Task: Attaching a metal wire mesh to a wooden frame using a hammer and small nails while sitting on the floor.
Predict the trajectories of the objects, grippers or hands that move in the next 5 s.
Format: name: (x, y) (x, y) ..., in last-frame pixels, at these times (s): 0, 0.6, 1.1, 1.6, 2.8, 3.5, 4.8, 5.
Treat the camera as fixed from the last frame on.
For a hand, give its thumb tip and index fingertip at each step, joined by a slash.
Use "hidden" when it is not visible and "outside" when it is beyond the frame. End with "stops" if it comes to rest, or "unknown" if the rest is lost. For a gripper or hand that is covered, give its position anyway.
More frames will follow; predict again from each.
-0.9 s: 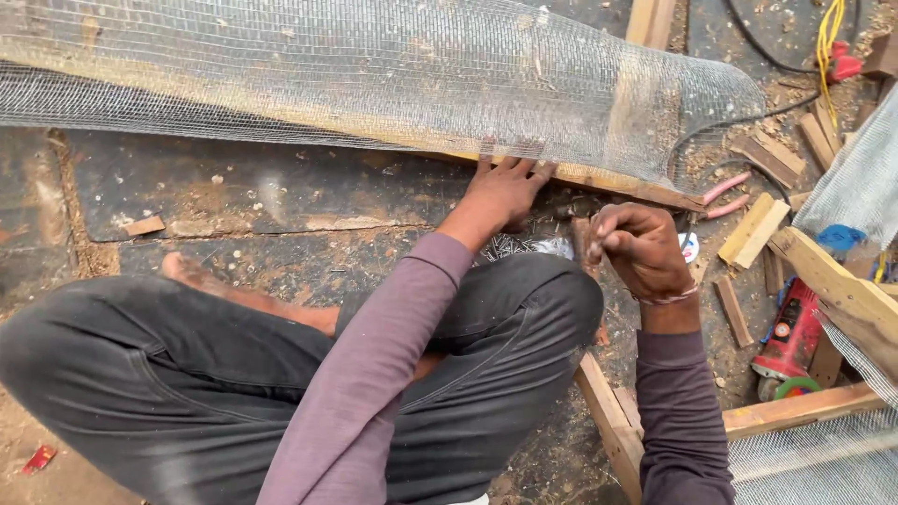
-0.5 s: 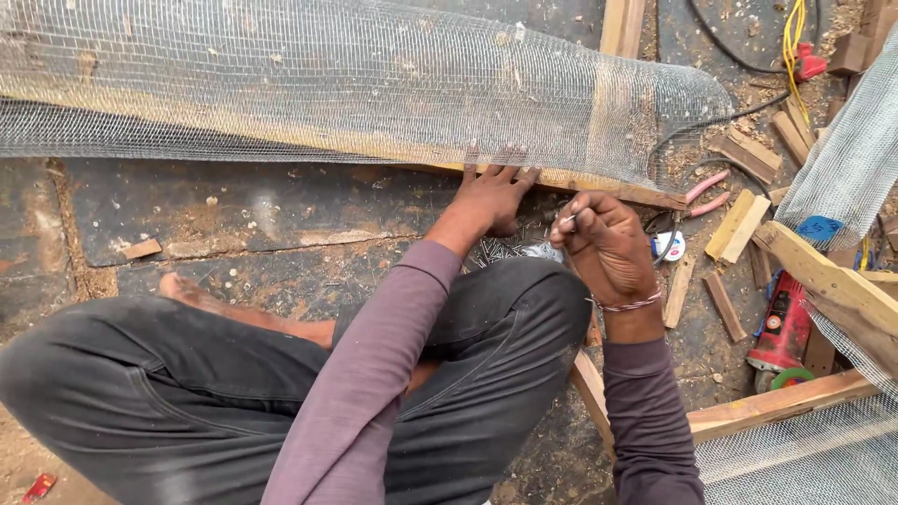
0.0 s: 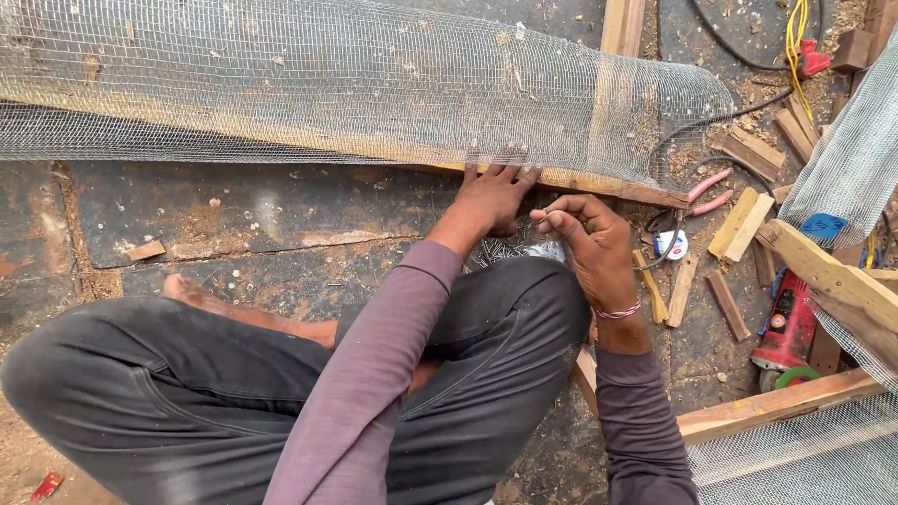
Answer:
small metal nail: (542, 220) (551, 241) hidden hidden hidden hidden (522, 167) (522, 167)
left hand: (503, 227)/(538, 164) (499, 224)/(538, 164) (496, 216)/(537, 160) (506, 200)/(544, 147) (493, 186)/(499, 156) (496, 189)/(510, 165) (520, 175)/(514, 167) (518, 173)/(515, 162)
right hand: (557, 213)/(551, 206) (563, 239)/(556, 228) (582, 452)/(574, 453) (592, 502)/(586, 496) (549, 209)/(544, 170) (543, 174)/(544, 165) (531, 165)/(533, 159) (531, 165)/(533, 158)

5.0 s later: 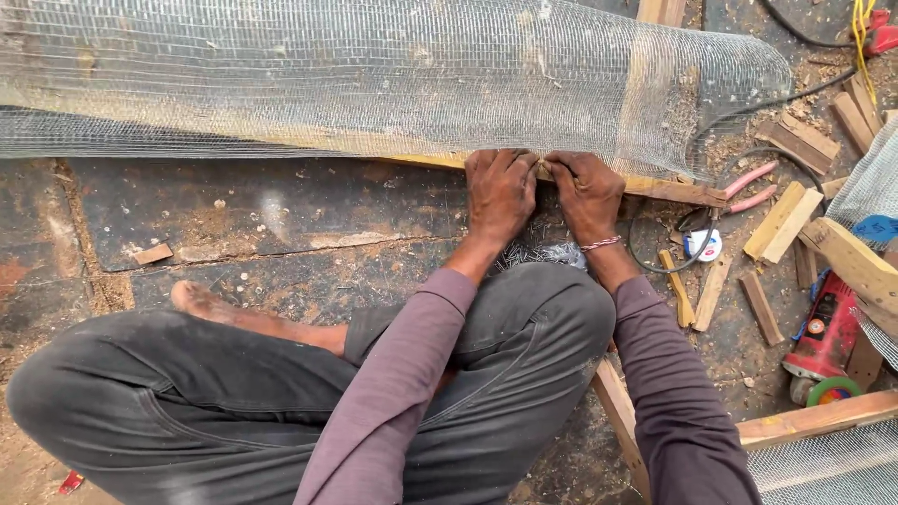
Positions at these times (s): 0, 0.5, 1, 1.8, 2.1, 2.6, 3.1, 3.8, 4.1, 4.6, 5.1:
hammer with wooden handle: (589, 243) (589, 243) (589, 243) (589, 243) (589, 243) (630, 237) (603, 212) (591, 211) (618, 209) (631, 229) (623, 219)
long sheet of wire mesh: (393, 77) (391, 76) (388, 74) (383, 70) (380, 68) (387, 63) stops
left hand: (538, 171)/(534, 159) (529, 173)/(534, 159) (532, 170)/(533, 161) (539, 173)/(534, 163) (539, 171)/(534, 163) (543, 174)/(538, 166) (539, 173)/(533, 165) (537, 176)/(533, 170) (523, 177)/(528, 143) (517, 183)/(524, 141) (516, 186)/(523, 144)
right hand: (552, 162)/(554, 155) (550, 164)/(551, 156) (549, 166)/(550, 158) (580, 198)/(583, 188) (576, 260)/(607, 242) (619, 271)/(617, 255) (598, 245)/(614, 209) (594, 241)/(609, 205) (602, 246)/(616, 210) (603, 249)/(617, 213) (616, 240)/(630, 206)

